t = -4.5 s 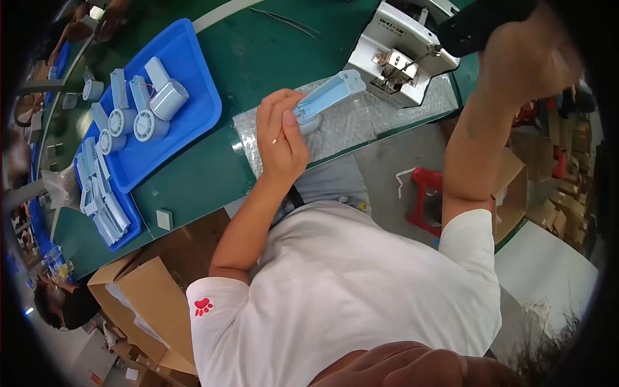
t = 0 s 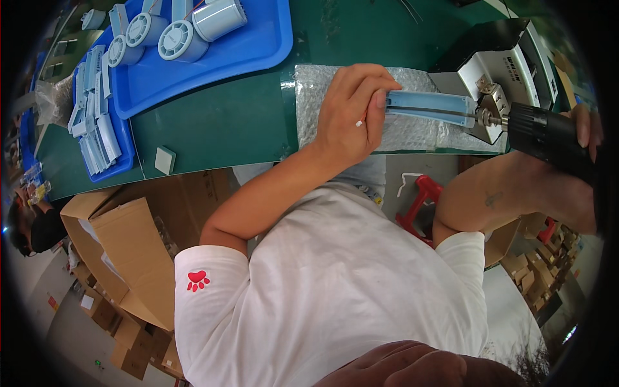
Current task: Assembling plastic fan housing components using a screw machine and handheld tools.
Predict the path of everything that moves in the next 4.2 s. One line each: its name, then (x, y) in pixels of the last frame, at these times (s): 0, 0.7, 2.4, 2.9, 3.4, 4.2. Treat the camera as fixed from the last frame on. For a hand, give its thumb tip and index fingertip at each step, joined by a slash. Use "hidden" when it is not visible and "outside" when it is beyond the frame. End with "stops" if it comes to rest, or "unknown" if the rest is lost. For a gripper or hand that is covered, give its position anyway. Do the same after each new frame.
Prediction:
light blue fan housing: (421, 106) (408, 99) (423, 108) hidden hidden hidden
light blue fan housing: (93, 18) (93, 18) (93, 18) (93, 18) hidden (447, 2)
black electric screwdriver: hidden hidden (553, 148) (587, 154) (585, 160) (588, 149)
left hand: (381, 91)/(393, 89) (373, 89)/(387, 86) (383, 95)/(396, 91) outside outside outside

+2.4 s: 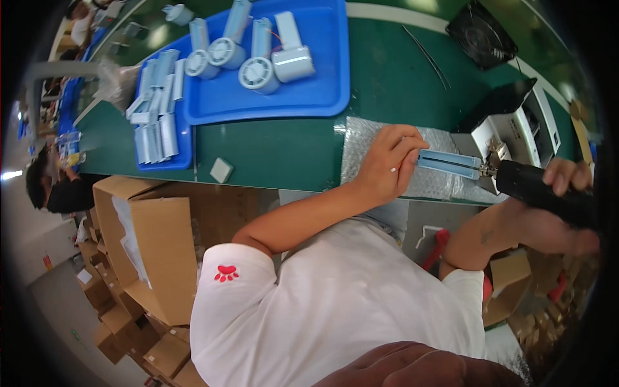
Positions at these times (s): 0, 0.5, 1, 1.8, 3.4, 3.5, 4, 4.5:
light blue fan housing: (442, 163) outside hidden hidden hidden hidden hidden hidden
light blue fan housing: outside outside outside (441, 71) (416, 168) (415, 167) (427, 156) (405, 135)
black electric screwdriver: (542, 191) (577, 191) (579, 200) (575, 186) hidden hidden hidden (572, 181)
left hand: (412, 150)/(423, 148) outside outside (414, 48)/(412, 52) (372, 144)/(373, 155) (370, 144)/(372, 155) (383, 143)/(381, 152) (393, 158)/(391, 138)

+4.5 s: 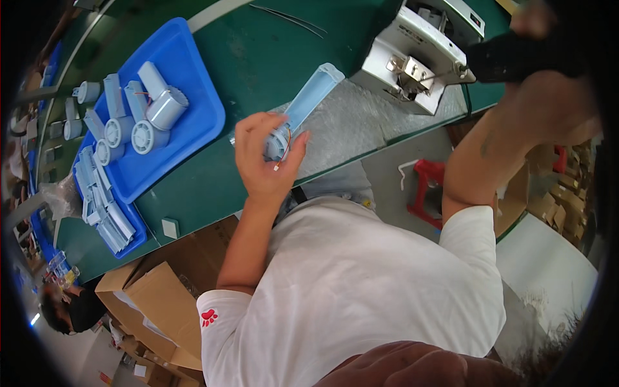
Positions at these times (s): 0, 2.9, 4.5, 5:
light blue fan housing: (299, 108) (328, 108) (347, 111) (349, 108)
black electric screwdriver: (517, 57) (525, 90) (441, 69) (445, 70)
left hand: (301, 136)/(282, 121) (292, 111)/(307, 104) (306, 113)/(313, 105) (306, 107)/(314, 101)

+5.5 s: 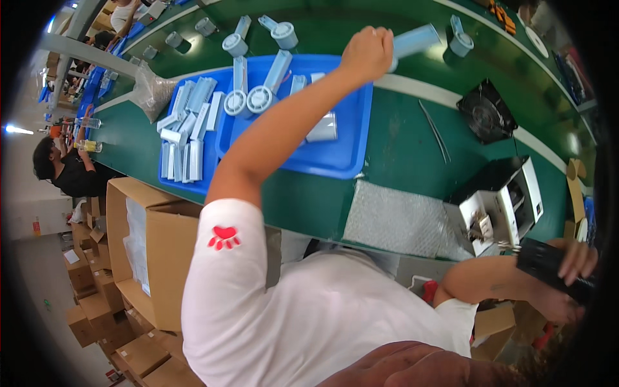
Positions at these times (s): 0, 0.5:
light blue fan housing: (408, 45) (362, 3)
black electric screwdriver: (553, 268) (541, 255)
left hand: (391, 39)/(385, 46) (300, 28)/(271, 17)

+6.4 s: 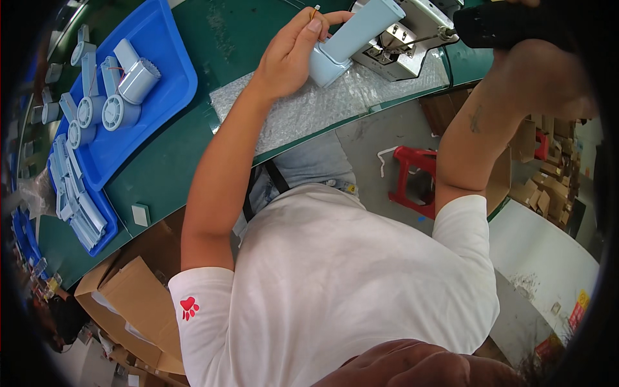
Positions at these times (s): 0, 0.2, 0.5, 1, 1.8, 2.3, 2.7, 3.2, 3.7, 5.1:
light blue fan housing: (348, 44) (350, 32) (240, 84) (258, 81) (241, 60) (230, 75) stops
black electric screwdriver: hidden (521, 40) (512, 1) (514, 12) (514, 12) hidden hidden hidden hidden hidden
metal tweezers: hidden hidden outside outside (360, 83) (392, 127) (398, 127) (409, 87) (404, 90) (397, 88)
left hand: (319, 22)/(320, 40) (315, 15)/(330, 24) (214, 75)/(228, 68) (227, 93)/(235, 86) (234, 64)/(213, 41) (349, 120)/(356, 102) (362, 111)/(368, 105) (392, 83)/outside (380, 63)/outside (382, 66)/outside

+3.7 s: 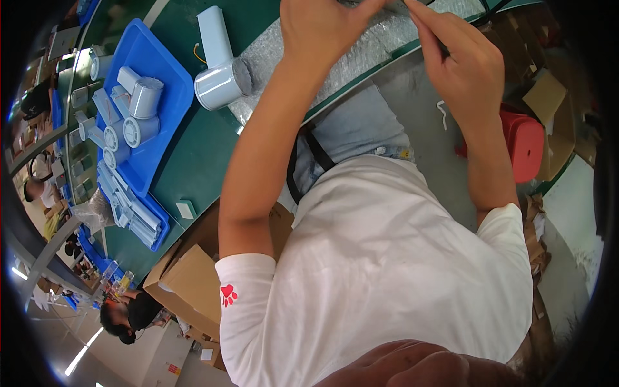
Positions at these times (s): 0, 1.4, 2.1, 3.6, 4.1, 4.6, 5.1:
light blue fan housing: (220, 63) (220, 63) (220, 63) (254, 25) (276, 17) (288, 22) (303, 27)
metal tweezers: (422, 21) (411, 20) (410, 37) (254, 8) stops
left hand: outside (388, 0)/outside (369, 10)/outside (263, 40)/(245, 42) (243, 47)/(255, 31) (251, 50)/(265, 34) (264, 50)/(273, 37)
right hand: (427, 32)/outside (414, 28)/(401, 6) (413, 43)/(404, 23) unknown

